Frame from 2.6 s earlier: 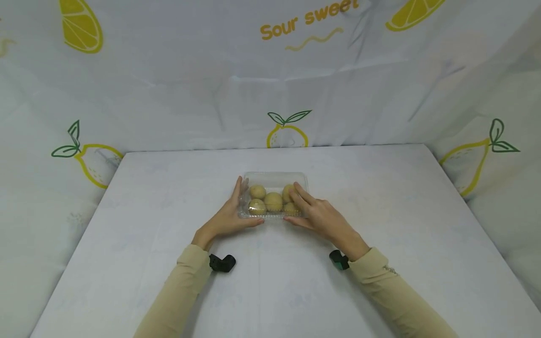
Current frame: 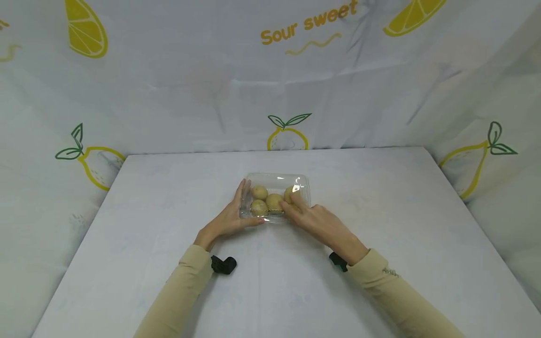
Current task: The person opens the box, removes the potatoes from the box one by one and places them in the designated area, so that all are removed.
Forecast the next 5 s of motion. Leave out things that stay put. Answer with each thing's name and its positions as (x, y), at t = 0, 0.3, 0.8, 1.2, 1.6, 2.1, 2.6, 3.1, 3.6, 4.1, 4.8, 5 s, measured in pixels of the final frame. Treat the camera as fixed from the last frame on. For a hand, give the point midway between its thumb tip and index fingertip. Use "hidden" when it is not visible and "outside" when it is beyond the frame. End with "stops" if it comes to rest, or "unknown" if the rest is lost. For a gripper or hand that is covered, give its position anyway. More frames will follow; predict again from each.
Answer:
right hand: (298, 209) (297, 211) (294, 210) (298, 205) (301, 188) (303, 183) (314, 159) (321, 163) (322, 171) (314, 179) stops

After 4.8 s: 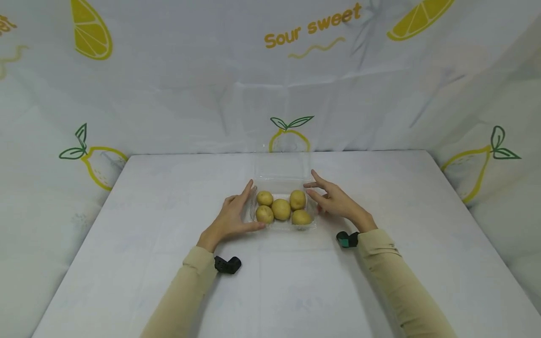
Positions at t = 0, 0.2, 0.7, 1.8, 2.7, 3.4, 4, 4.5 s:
small yellow potato: (281, 209) (281, 209) (281, 209) (281, 209) (281, 209) (281, 212) (281, 207) (288, 193)
right hand: (316, 182) (315, 183) (315, 184) (301, 197) (279, 215) (282, 215) (282, 208) (291, 195)

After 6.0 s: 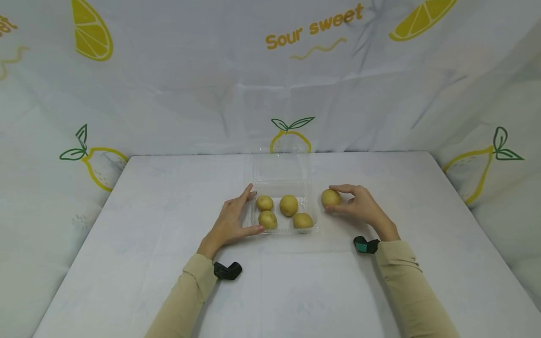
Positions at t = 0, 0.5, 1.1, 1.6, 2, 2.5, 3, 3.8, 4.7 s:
small yellow potato: (289, 206) (289, 206) (289, 206) (289, 206) (289, 206) (289, 206) (290, 204) (296, 195) (329, 185)
right hand: (335, 199) (333, 199) (334, 194) (314, 194) (292, 204) (292, 206) (292, 204) (299, 194) (333, 184)

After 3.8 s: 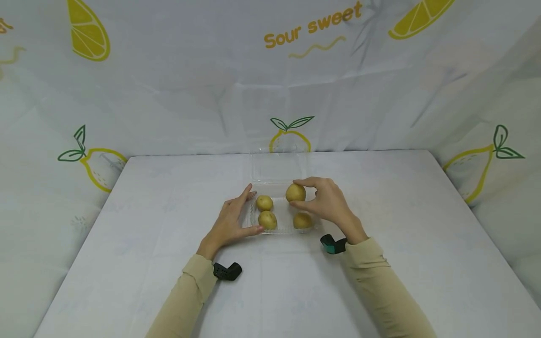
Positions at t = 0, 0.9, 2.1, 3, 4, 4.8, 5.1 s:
small yellow potato: (296, 194) (329, 185) (354, 199) stops
right hand: (299, 194) (333, 184) (357, 197) (356, 198) (351, 190) (324, 198) (312, 204)

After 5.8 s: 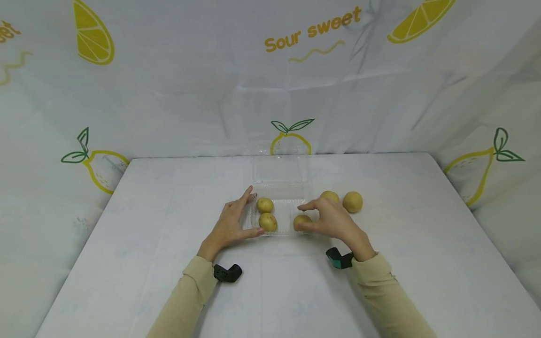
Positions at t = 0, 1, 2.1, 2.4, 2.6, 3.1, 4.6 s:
small yellow potato: (302, 223) (302, 223) (301, 222) (301, 220) (300, 220) (300, 218) (334, 187)
right hand: (304, 220) (304, 224) (303, 220) (303, 220) (303, 222) (304, 220) (339, 189)

